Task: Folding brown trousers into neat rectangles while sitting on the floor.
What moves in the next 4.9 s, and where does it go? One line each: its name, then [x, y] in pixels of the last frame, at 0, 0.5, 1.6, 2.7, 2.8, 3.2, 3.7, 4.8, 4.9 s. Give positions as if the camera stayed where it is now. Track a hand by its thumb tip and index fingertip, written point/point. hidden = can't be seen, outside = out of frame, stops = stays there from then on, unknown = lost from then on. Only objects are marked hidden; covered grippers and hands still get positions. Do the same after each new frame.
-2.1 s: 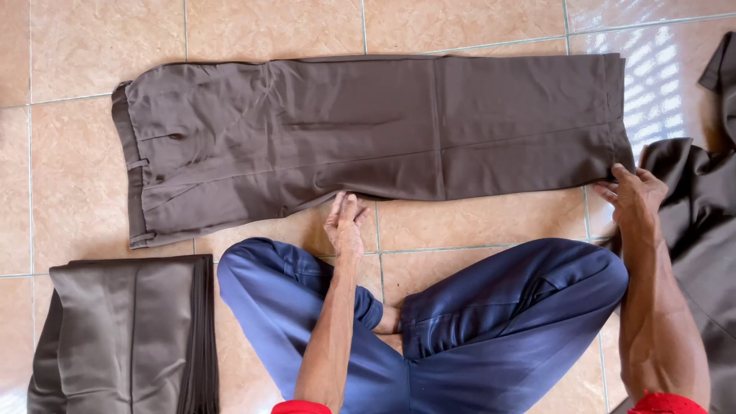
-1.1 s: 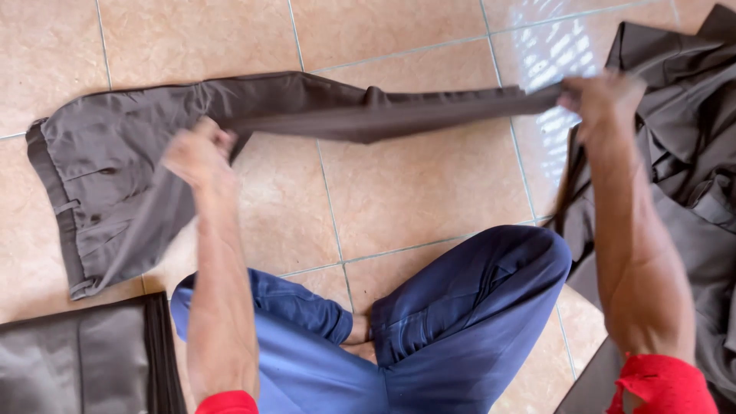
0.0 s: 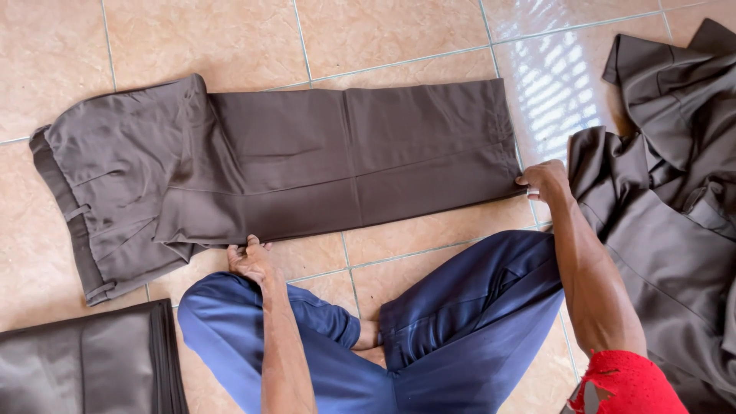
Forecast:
brown trousers: [282, 167] [291, 166] [300, 168] [251, 179] [245, 182] [251, 191] stops
left hand: [249, 236]/[239, 236] [256, 237]/[236, 241] [289, 239]/[267, 244] [430, 253]/[427, 235] [427, 254]/[424, 235] [281, 225]/[253, 219] [274, 185]/[261, 179] [270, 195]/[248, 185] [278, 219]/[257, 210]
right hand: [520, 181]/[528, 175] [526, 163]/[535, 165] [555, 152]/[562, 157] [330, 203]/[334, 181] [385, 193]/[395, 174] [414, 192]/[428, 185] [427, 191]/[431, 193] [397, 162]/[406, 137] [415, 168]/[430, 147]

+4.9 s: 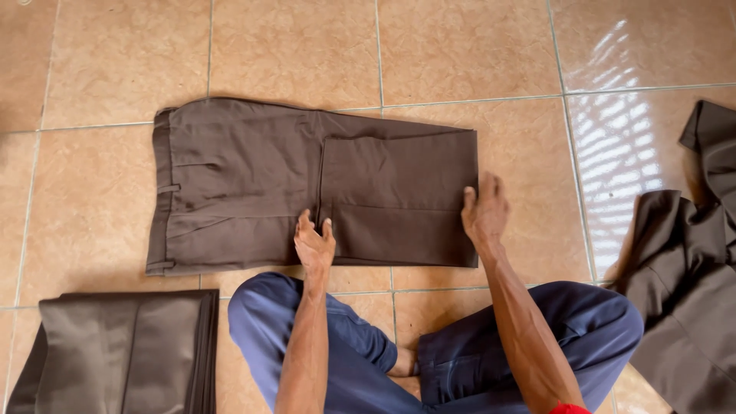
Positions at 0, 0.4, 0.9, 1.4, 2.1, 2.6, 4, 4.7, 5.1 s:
brown trousers: [314, 187] [310, 184] [308, 191] [358, 190] [356, 208] [342, 180] [378, 197] [383, 188] [380, 178]
left hand: [326, 222]/[308, 211] [327, 235]/[312, 231] [331, 245]/[315, 239] [382, 251]/[370, 239] [411, 259]/[403, 244] [420, 250]/[420, 250] [291, 241]/[289, 235] [430, 243]/[410, 219] [430, 238]/[410, 214]
right hand: [466, 191]/[483, 173] [465, 228]/[477, 231] [467, 232]/[479, 230] [528, 215]/[535, 217] [500, 175]/[495, 145] [303, 247]/[302, 221] [440, 260]/[447, 258] [423, 190]/[438, 165] [430, 130]/[449, 111]

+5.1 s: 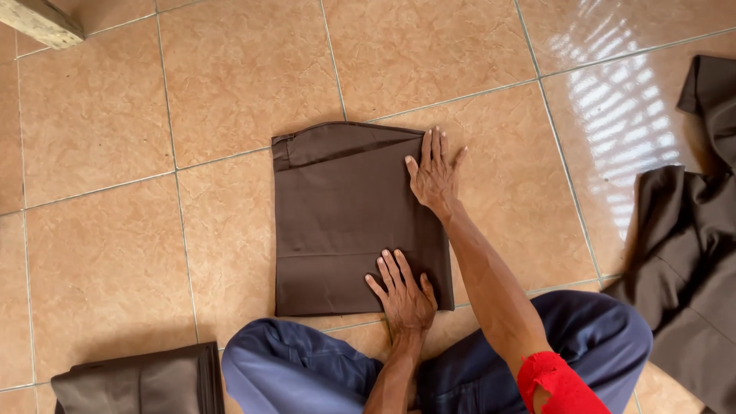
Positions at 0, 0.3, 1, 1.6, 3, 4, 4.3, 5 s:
brown trousers: [359, 221] [362, 223] [374, 232] [375, 228] [387, 223] [215, 369] outside [164, 397]
left hand: [422, 274]/[397, 251] [428, 279]/[399, 255] [438, 278]/[410, 255] [436, 275]/[410, 251] [341, 268]/[321, 265] outside/[189, 389] outside outside
right hand: [408, 157]/[427, 133] [413, 136]/[433, 110] [425, 204]/[442, 176] [436, 148]/[460, 124] [469, 259]/[477, 252] unknown

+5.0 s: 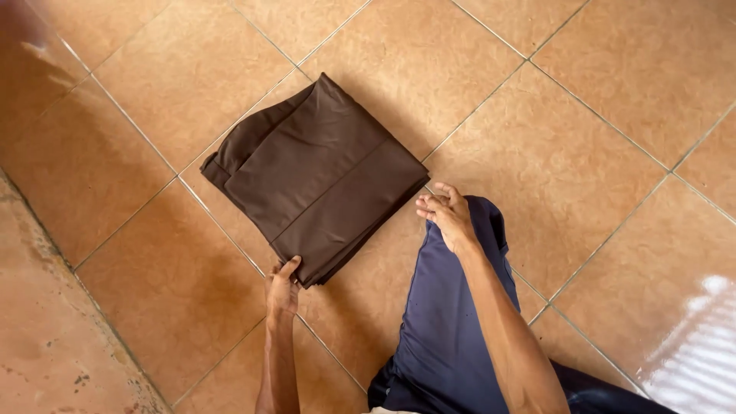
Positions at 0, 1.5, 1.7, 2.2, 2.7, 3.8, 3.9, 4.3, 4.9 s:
brown trousers: [315, 178] hidden hidden hidden [472, 251] stops
brown trousers: hidden outside outside outside hidden [570, 288] [574, 305] [579, 320] [574, 300]
left hand: [298, 260]/[291, 257] [509, 306]/[509, 306] [507, 308]/[506, 307] [518, 312]/[514, 313] [519, 314]/[517, 320] [547, 348]/[569, 349] [541, 364]/[552, 365] [534, 312]/[535, 316] [526, 298]/[528, 286]
right hand: [427, 200]/[438, 188] outside outside outside unknown

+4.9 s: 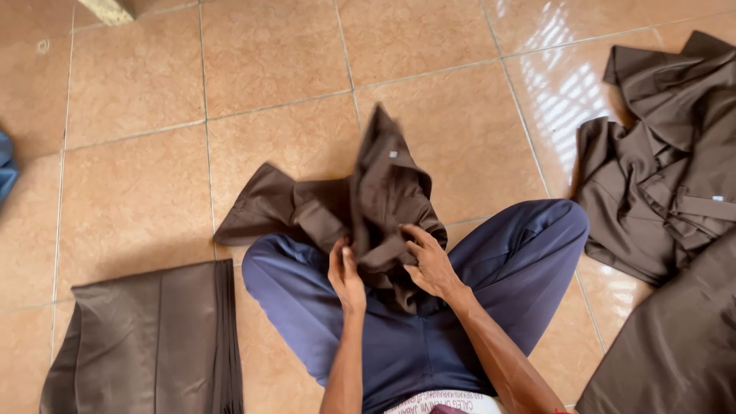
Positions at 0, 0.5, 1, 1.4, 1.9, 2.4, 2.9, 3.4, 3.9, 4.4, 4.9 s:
brown trousers: [374, 213] [362, 222] [362, 226] [366, 231] [363, 225] [361, 224] [353, 224] [362, 227] [373, 222] [346, 152] [305, 135]
left hand: [347, 249]/[346, 238] [373, 261]/[363, 236] [430, 294]/[427, 269] [342, 200]/[336, 208] [375, 209]/[374, 194] [367, 196]/[373, 188] [377, 196]/[373, 184] [383, 189]/[378, 172] [377, 141]/[415, 130] outside outside
right hand: [408, 264]/[410, 258] [402, 290]/[390, 254] [412, 244]/[413, 213] [423, 250]/[417, 229] [370, 217]/[393, 175] [381, 210]/[390, 185] [408, 223]/[392, 194] [406, 216]/[401, 189] [408, 185]/[435, 154] [417, 219]/[420, 206] [433, 212]/[441, 204]

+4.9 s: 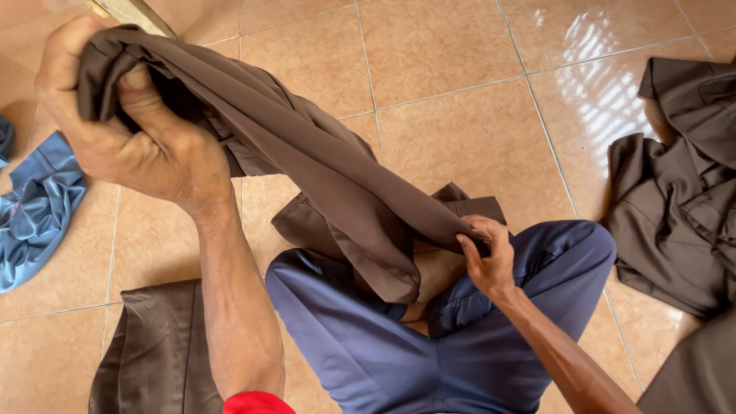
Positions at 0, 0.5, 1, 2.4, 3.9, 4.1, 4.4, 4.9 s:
brown trousers: [328, 173] [321, 185] [326, 192] [376, 177] [431, 55] [366, 79] [407, 163] [399, 155]
left hand: [129, 57]/[98, 25] [143, 95]/[116, 64] [166, 116]/[136, 90] [189, 132]/[178, 116] [208, 65]/[187, 44] [182, 143]/[171, 127] [244, 243]/[243, 227] [404, 219]/[399, 195]
right hand: [462, 237]/[471, 228] [398, 253]/[398, 243] [400, 252]/[394, 232] [485, 186]/[494, 188] [666, 21]/[655, 35] [540, 111]/[534, 119] [450, 211]/[442, 210] [433, 196]/[425, 193]

